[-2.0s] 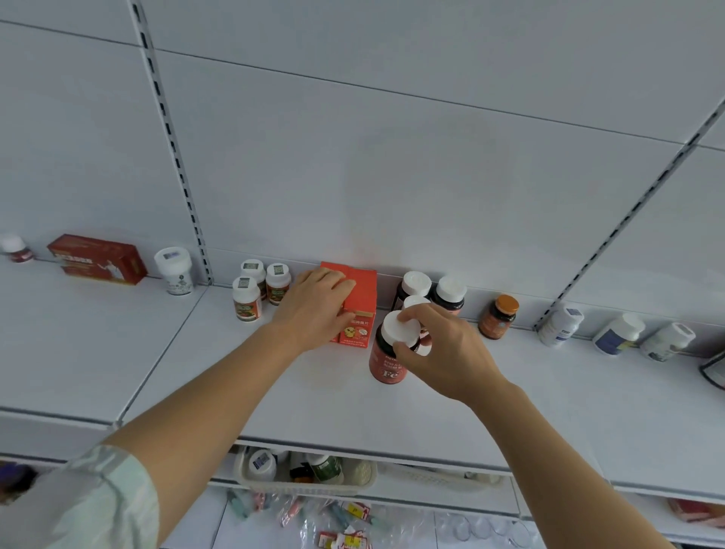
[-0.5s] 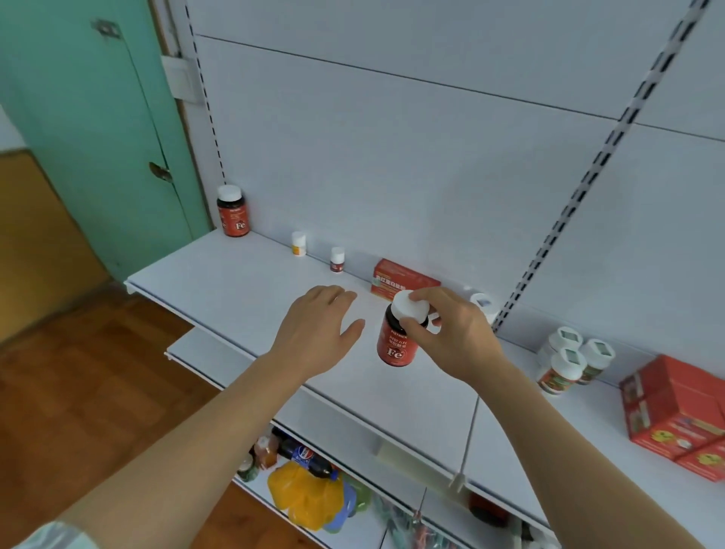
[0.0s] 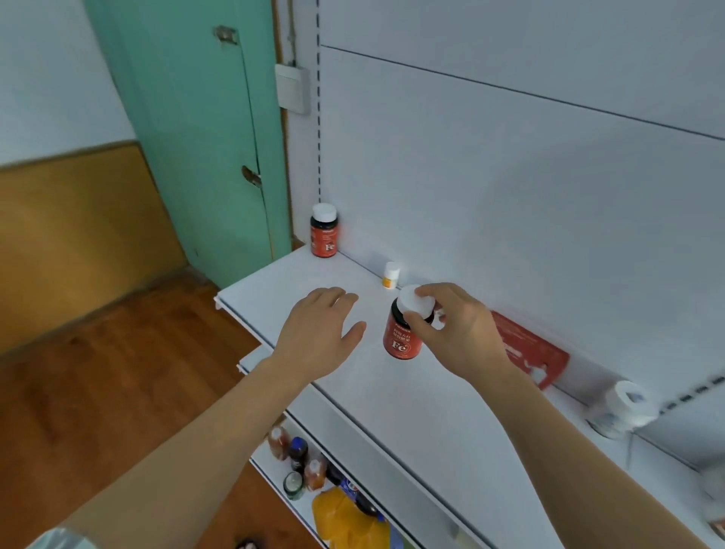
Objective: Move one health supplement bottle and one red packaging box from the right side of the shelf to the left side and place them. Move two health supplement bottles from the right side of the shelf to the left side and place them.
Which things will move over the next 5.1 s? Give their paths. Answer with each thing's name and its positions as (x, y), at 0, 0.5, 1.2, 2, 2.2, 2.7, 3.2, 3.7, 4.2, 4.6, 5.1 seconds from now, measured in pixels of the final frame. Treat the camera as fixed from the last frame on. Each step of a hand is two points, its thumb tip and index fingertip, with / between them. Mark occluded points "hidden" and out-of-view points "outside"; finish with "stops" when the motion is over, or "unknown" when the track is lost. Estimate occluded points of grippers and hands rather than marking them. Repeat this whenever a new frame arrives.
red Fe supplement bottle with white cap: (406, 325) (335, 260) (343, 244) (337, 240) (340, 241) (340, 241) hidden hidden hidden hidden hidden
left hand: (361, 319)/(352, 292) (293, 252)/(295, 234) (300, 232)/(305, 219) (296, 226)/(304, 212) (303, 223)/(312, 210) (413, 300)/(430, 279) outside unknown
right hand: (411, 315)/(420, 295) (339, 246)/(349, 233) (346, 238)/(352, 226) (341, 237)/(351, 221) (346, 241)/(361, 226) (443, 343)/(495, 341) outside unknown

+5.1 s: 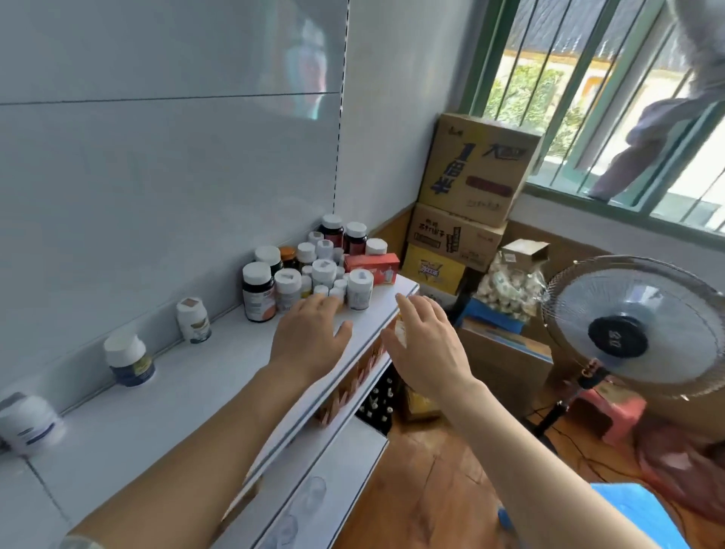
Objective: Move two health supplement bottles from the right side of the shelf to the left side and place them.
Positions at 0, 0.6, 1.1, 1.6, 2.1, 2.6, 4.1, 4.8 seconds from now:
white supplement bottle with grey print: (359, 289) (359, 289) (360, 286) (367, 273) (336, 277) (252, 358) hidden hidden
small white bottle with yellow label: (321, 295) (323, 292) (325, 290) (348, 283) (315, 293) (217, 395) hidden hidden
left hand: (347, 318)/(337, 300) (339, 292)/(334, 293) (339, 301)/(340, 296) (348, 273)/(344, 268) (314, 281)/(309, 271) (218, 380)/(204, 372) unknown
right hand: (385, 326)/(400, 290) (372, 282)/(358, 266) (368, 286)/(359, 274) (365, 260)/(356, 251) (334, 260)/(320, 253) (243, 347)/(220, 337) unknown

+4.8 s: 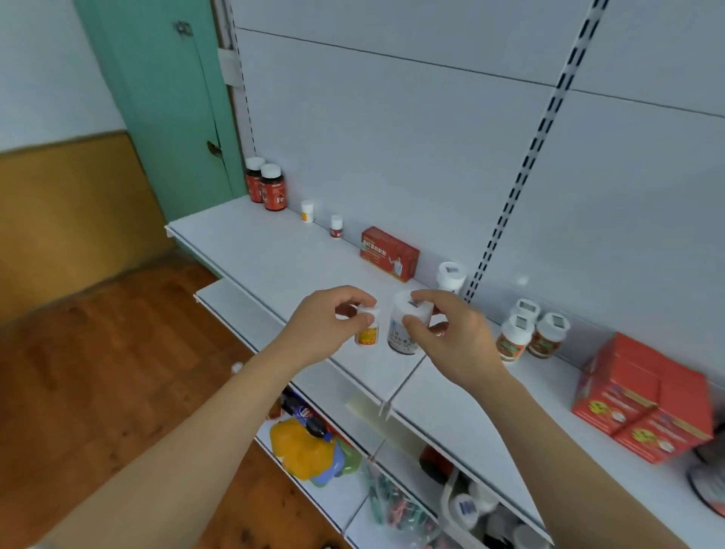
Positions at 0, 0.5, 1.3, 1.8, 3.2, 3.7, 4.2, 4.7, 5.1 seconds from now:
white supplement bottle with grey print: (407, 324) (449, 302) (472, 302) (465, 283) stops
small white bottle with yellow label: (367, 326) (389, 269) (391, 258) (375, 250) (295, 197) (299, 197) (297, 193) (290, 190) (283, 188)
left hand: (369, 315)/(376, 303) (398, 275)/(405, 268) (402, 272)/(411, 264) (384, 263)/(392, 253) (305, 214)/(311, 209) (309, 212)/(313, 209) (307, 213)/(313, 206) (302, 211)/(311, 201) (360, 256)/(378, 235)
right hand: (409, 318)/(411, 298) (451, 295)/(458, 279) (480, 308)/(478, 295) (449, 278)/(453, 264) (297, 236)/(310, 229) (303, 235)/(316, 228) (305, 230)/(320, 225) (307, 232)/(333, 227) (362, 279)/(402, 279)

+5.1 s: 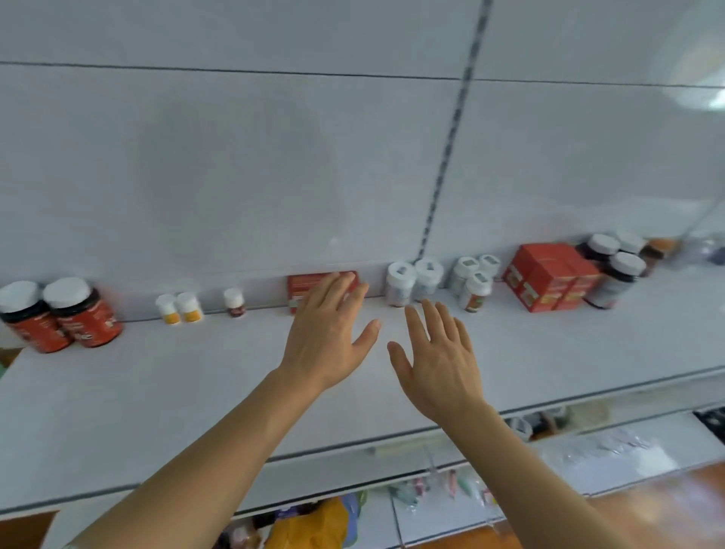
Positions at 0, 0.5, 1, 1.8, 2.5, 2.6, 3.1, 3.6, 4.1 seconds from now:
left hand: (375, 319)/(360, 285) (696, 354)/(664, 314) outside outside outside outside outside outside outside
right hand: (393, 340)/(413, 310) outside outside outside outside outside outside outside outside

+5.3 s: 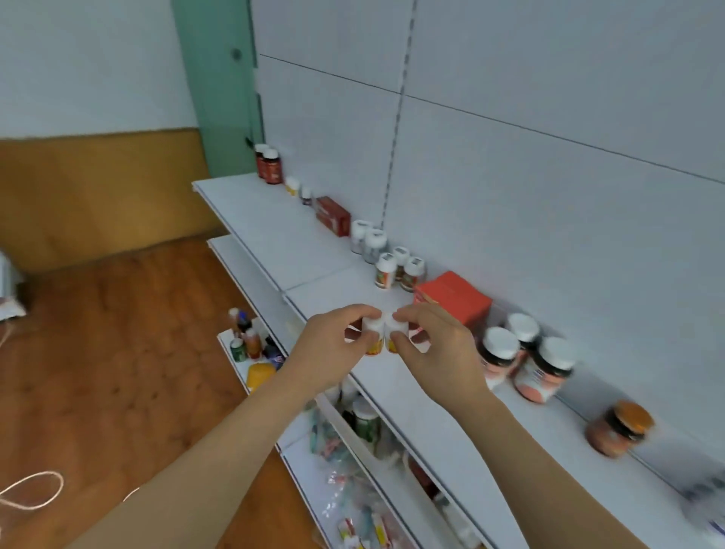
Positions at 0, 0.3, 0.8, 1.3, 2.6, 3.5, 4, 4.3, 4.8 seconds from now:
small white bottle with yellow label: (373, 335) (266, 273) (226, 220) (246, 182) (280, 188) stops
small white bottle with yellow label: (397, 334) (291, 273) (245, 224) (261, 185) (286, 193) stops
left hand: (375, 333)/(384, 318) (268, 268)/(275, 254) (225, 214)/(232, 205) (244, 178)/(250, 174) (275, 187)/(281, 180) (288, 193)/(302, 186) (323, 271)/(360, 261) (387, 375)/(441, 365) outside
right hand: (399, 337)/(397, 321) (291, 273)/(288, 259) (242, 220)/(242, 211) (258, 181)/(259, 174) (284, 195)/(285, 188) (289, 203)/(310, 204) (312, 286)/(348, 303) (367, 403)/(419, 448) outside

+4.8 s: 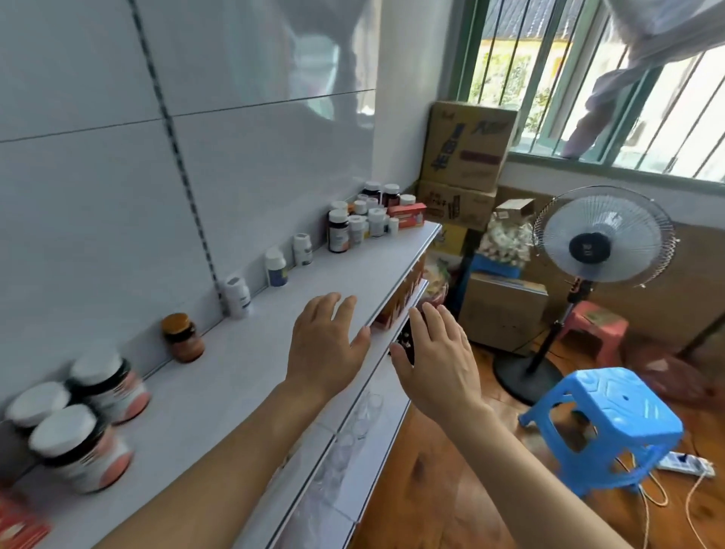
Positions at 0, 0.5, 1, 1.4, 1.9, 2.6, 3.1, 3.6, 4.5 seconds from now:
dark bottle with white and coral label: (338, 231) (338, 231) (338, 231) (337, 232) (344, 238) (346, 240) (329, 272) (305, 319) (180, 385)
white supplement bottle with grey print: (357, 230) (357, 230) (357, 230) (355, 229) (358, 225) (361, 226) (342, 252) (316, 291) (217, 359)
left hand: (364, 324)/(349, 297) (383, 254)/(366, 242) (359, 221)/(345, 210) (347, 223)/(336, 215) (351, 221)/(342, 216) (349, 212)/(341, 210) (331, 241)/(317, 238) (302, 285)/(286, 284) (186, 358)/(155, 361)
right hand: (394, 341)/(414, 308) (426, 255)/(428, 236) (381, 223)/(378, 208) (367, 226)/(360, 221) (364, 217)/(359, 213) (359, 211)/(355, 208) (342, 239)/(337, 234) (316, 277)/(308, 272) (221, 357)/(211, 343)

